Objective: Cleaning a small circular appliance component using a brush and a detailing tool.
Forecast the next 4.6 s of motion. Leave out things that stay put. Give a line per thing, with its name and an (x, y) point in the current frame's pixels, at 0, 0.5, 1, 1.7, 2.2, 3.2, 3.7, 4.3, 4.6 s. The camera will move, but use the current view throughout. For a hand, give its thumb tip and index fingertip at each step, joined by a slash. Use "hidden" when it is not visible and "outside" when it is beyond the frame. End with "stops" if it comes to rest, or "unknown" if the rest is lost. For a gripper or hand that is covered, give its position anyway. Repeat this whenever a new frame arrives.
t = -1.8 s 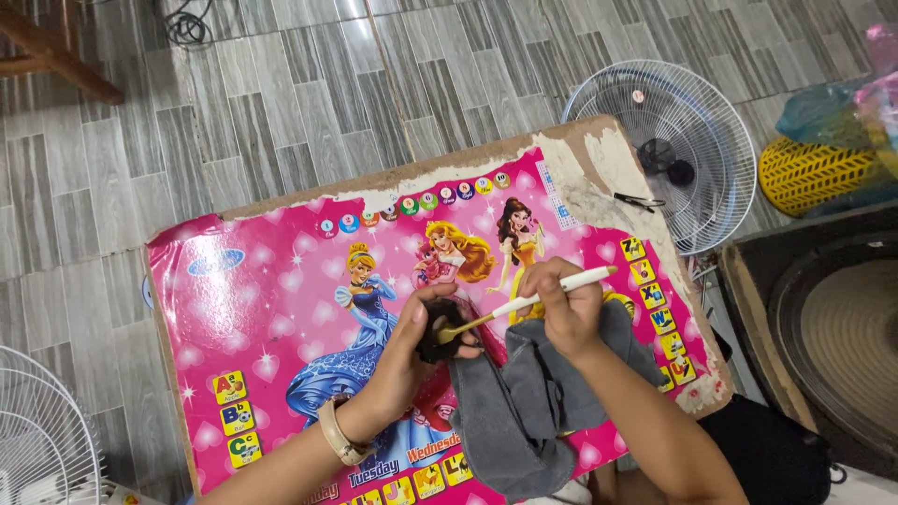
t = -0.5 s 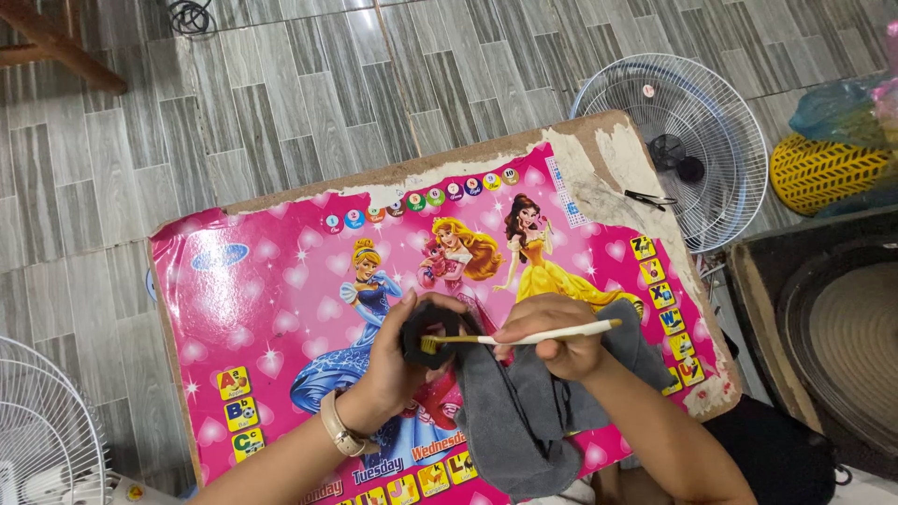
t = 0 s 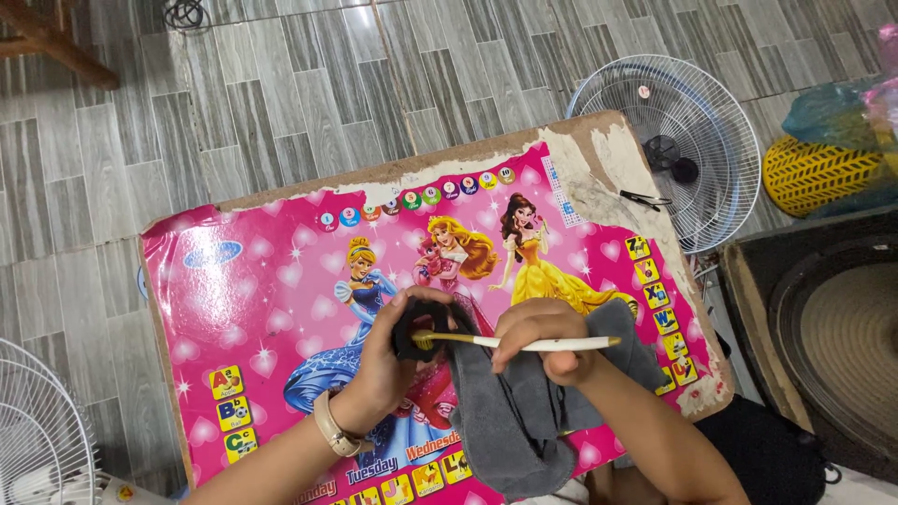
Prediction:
black plastic ring nut: (420, 330) (423, 329) (426, 317) (439, 333) (441, 347) (453, 364) (450, 366) stops
white and gold toothbrush: (515, 344) (524, 346) (522, 314) (532, 290) (523, 300) (512, 320) stops
left hand: (398, 292)/(449, 295) (405, 300)/(449, 296) (414, 311)/(432, 277) (408, 313)/(455, 296) (413, 304)/(470, 326) (431, 310)/(481, 359) (431, 306)/(478, 363) (431, 304)/(476, 358) (433, 302)/(476, 354)
right hand: (580, 371)/(501, 361) (543, 363)/(513, 347) (561, 295)/(526, 302) (562, 256)/(537, 281) (539, 274)/(528, 297) (525, 305)/(512, 318) (521, 311)/(513, 327) (517, 311)/(508, 327) (520, 304)/(509, 322)

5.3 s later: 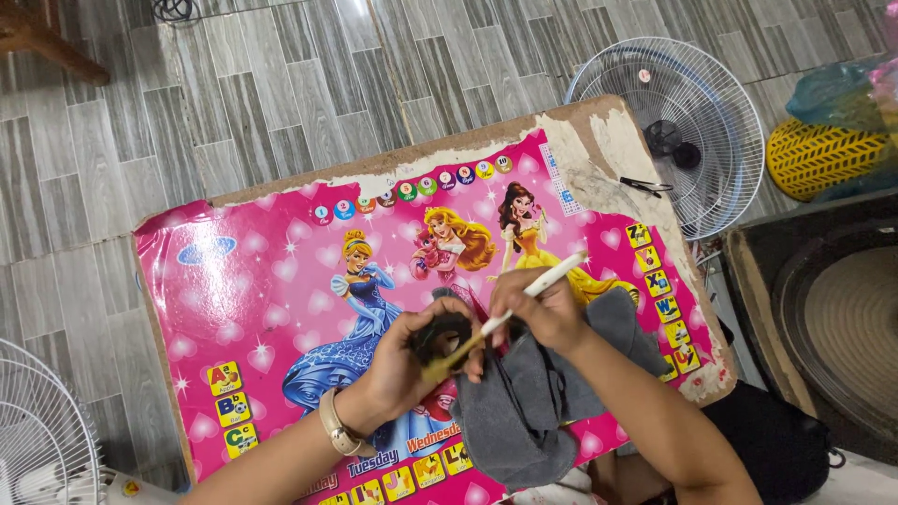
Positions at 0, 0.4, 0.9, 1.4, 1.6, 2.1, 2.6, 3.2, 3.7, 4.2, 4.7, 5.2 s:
white and gold toothbrush: (505, 314) (511, 309) (520, 311) (516, 296) (502, 330) (509, 313) (512, 299) (501, 310) (511, 301) (530, 276) (510, 294) (521, 281)
left hand: (430, 310)/(470, 317) (432, 311)/(475, 309) (423, 301)/(480, 310) (409, 322)/(455, 297) (405, 307)/(457, 315) (414, 302)/(460, 304) (424, 310)/(452, 315) (391, 289)/(452, 296) (397, 285)/(449, 295) (391, 289)/(460, 294) (420, 301)/(460, 302) (426, 303)/(468, 299)
right hand: (508, 300)/(501, 311) (518, 294)/(507, 307) (523, 294)/(514, 310) (537, 275)/(520, 292) (504, 317)/(496, 330) (520, 295)/(504, 309) (528, 290)/(509, 296) (511, 297)/(498, 307) (522, 287)/(507, 297) (550, 259)/(537, 263) (531, 271)/(516, 286) (542, 255)/(524, 273)

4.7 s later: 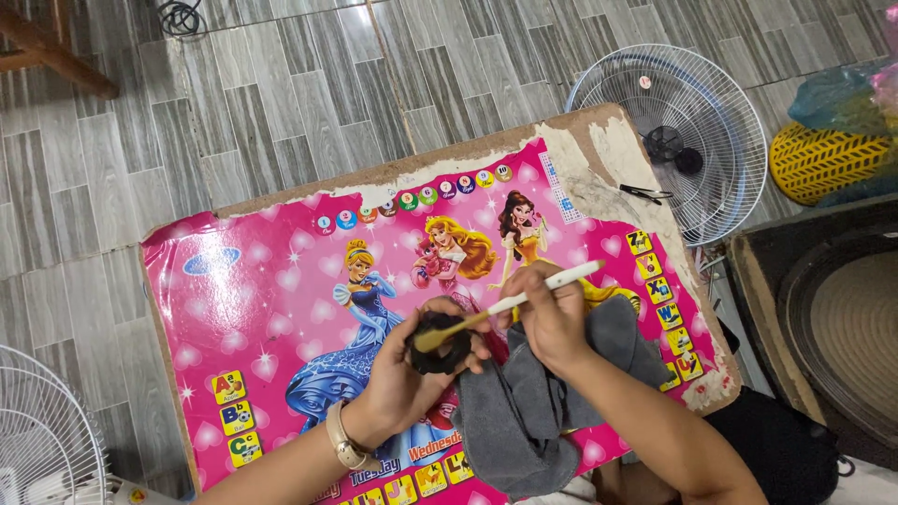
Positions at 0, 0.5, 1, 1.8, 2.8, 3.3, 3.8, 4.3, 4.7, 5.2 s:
black plastic ring nut: (439, 342) (444, 346) (447, 350) (456, 362) (444, 355) (443, 346) (428, 345) (425, 344) (420, 349) (426, 364)
white and gold toothbrush: (509, 302) (519, 288) (506, 317) (544, 290) (541, 302) (534, 313) (508, 306) (519, 303) (550, 255) (474, 319)
left hand: (420, 309)/(459, 310) (426, 311)/(468, 306) (431, 314)/(474, 320) (435, 304)/(481, 342) (425, 299)/(468, 333) (415, 295)/(453, 327) (411, 308)/(434, 315) (406, 304)/(431, 312) (395, 299)/(430, 315) (412, 301)/(439, 320)
right hand: (530, 279)/(515, 294) (540, 263)/(523, 280) (513, 298)/(507, 311) (557, 263)/(542, 286) (545, 268)/(539, 298) (532, 290)/(531, 308) (526, 279)/(515, 297) (536, 279)/(525, 295) (586, 240)/(560, 248) (464, 414)/(457, 346)

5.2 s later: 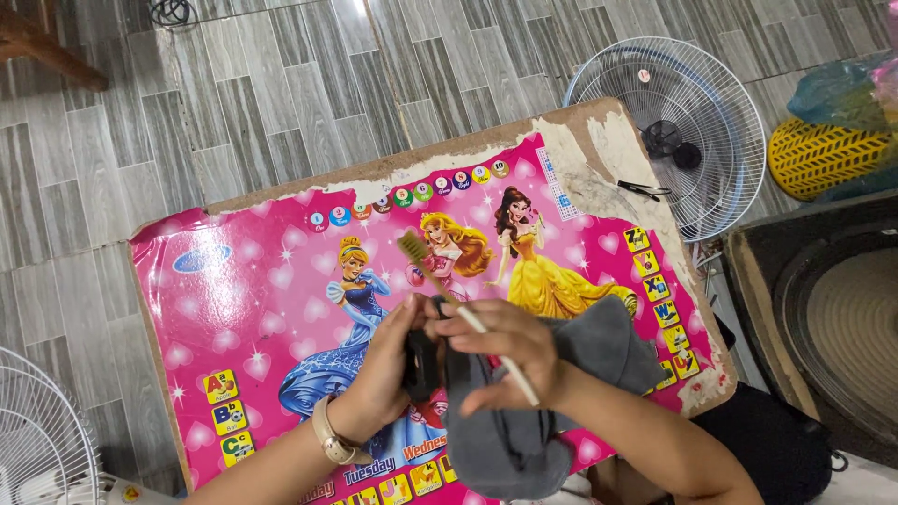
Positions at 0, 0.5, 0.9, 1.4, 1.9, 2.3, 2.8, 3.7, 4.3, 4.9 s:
black plastic ring nut: (420, 362) (425, 360) (408, 353) (405, 353) (407, 355) (409, 353) (407, 351) (417, 344) (420, 344) (424, 350)
white and gold toothbrush: (469, 317) (456, 344) (502, 351) (501, 350) (514, 333) (506, 342) (503, 348) (502, 311) (514, 323) (525, 324)
left hand: (407, 298)/(433, 317) (411, 303)/(437, 333) (390, 291)/(412, 334) (387, 289)/(408, 334) (387, 290)/(412, 335) (389, 291)/(413, 336) (386, 290)/(411, 334) (400, 291)/(432, 319) (415, 299)/(438, 324) (421, 305)/(438, 329)
right hand: (458, 413)/(451, 345) (451, 413)/(442, 368) (514, 342)/(514, 344) (513, 330)/(505, 350) (530, 292)/(525, 325) (527, 323)/(514, 342) (512, 336)/(515, 352) (535, 289)/(513, 301) (537, 294)/(515, 319) (550, 294)/(528, 320)

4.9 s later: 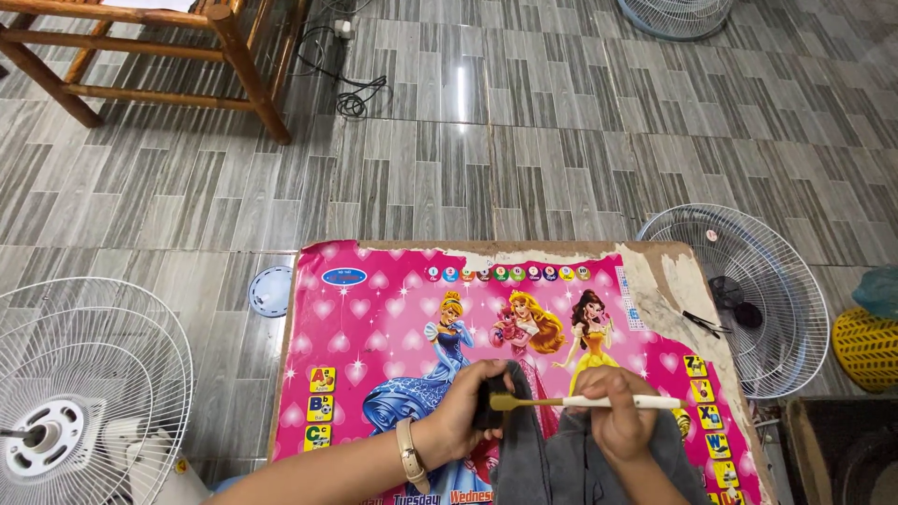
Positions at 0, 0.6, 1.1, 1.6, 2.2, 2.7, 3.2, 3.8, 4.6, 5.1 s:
white and gold toothbrush: (588, 401) (569, 414) (590, 406) (577, 410) (570, 410) (571, 410) (490, 475) (583, 421) (575, 387) (577, 378)
right hand: (615, 378)/(591, 399) (589, 394)/(568, 413) (611, 380)/(589, 403) (594, 385)/(575, 406) (584, 387)/(567, 407) (589, 389)/(570, 409) (540, 489)/(514, 478) (628, 396)/(583, 412) (599, 354)/(585, 383) (600, 346)/(587, 376)

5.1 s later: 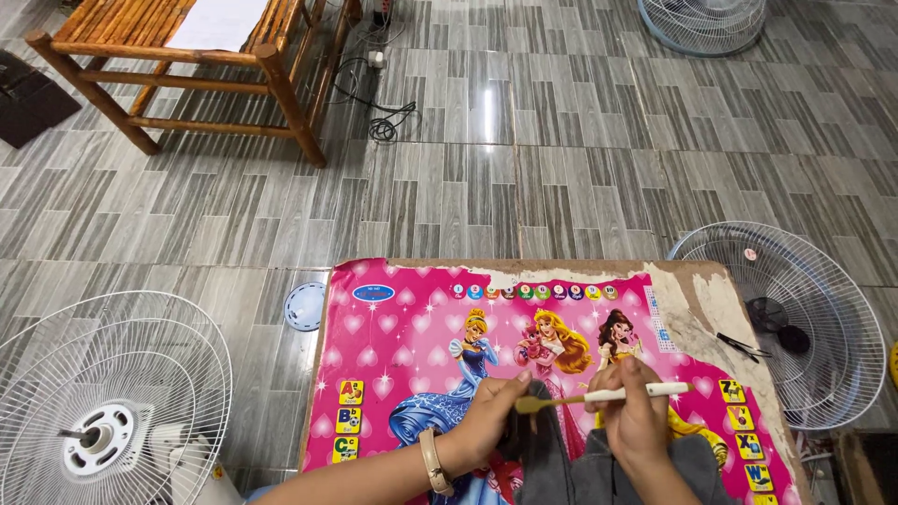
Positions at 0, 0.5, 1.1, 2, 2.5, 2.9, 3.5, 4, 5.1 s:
black plastic ring nut: (515, 428) (511, 429) (510, 427) (510, 424) (507, 422) (506, 421) (503, 420) stops
left hand: (523, 375)/(529, 415) (515, 372)/(522, 412) (518, 372)/(524, 413) (519, 370)/(523, 406) (513, 368)/(522, 410) (512, 365)/(520, 409) (507, 367)/(512, 406) (511, 366)/(516, 400) (508, 363)/(511, 394)
right hand: (627, 362)/(614, 393) (623, 366)/(611, 395) (617, 365)/(609, 395) (631, 362)/(616, 395) (623, 465)/(592, 453) unknown

